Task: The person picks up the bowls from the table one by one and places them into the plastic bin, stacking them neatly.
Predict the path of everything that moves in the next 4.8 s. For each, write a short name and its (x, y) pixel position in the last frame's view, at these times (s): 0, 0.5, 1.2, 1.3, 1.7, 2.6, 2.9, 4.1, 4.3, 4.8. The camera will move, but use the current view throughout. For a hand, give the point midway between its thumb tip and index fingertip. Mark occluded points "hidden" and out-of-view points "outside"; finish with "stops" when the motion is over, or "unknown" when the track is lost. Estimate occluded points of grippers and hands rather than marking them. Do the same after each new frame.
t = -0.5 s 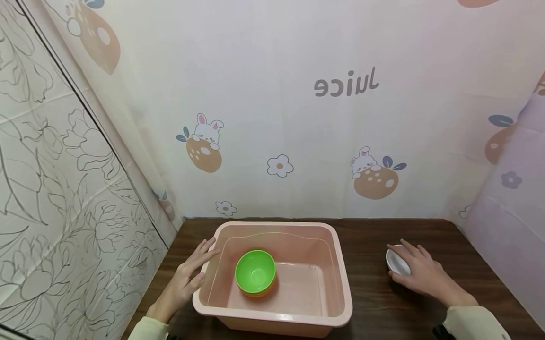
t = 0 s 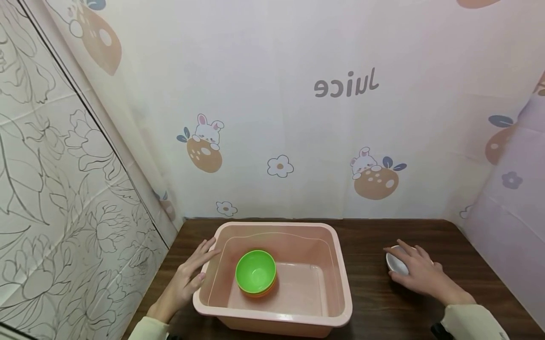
small white bowl: (401, 262) (401, 262) (394, 253) (393, 251) (390, 241) (378, 225) (372, 218) (336, 205) (329, 205) (308, 209)
right hand: (397, 262) (398, 263) (390, 255) (389, 253) (385, 243) (375, 229) (368, 222) (330, 213) (324, 213) (303, 217)

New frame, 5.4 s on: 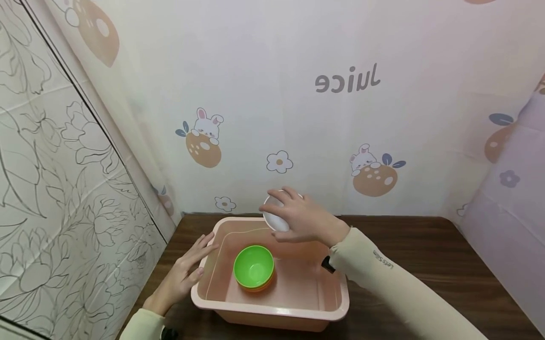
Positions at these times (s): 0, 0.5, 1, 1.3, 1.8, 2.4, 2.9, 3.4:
small white bowl: (279, 212) (266, 222) (257, 233) (253, 240) (250, 250) (250, 256) (250, 263) (251, 264)
right hand: (274, 223) (260, 233) (251, 244) (248, 250) (244, 262) (244, 268) (242, 275) (243, 279)

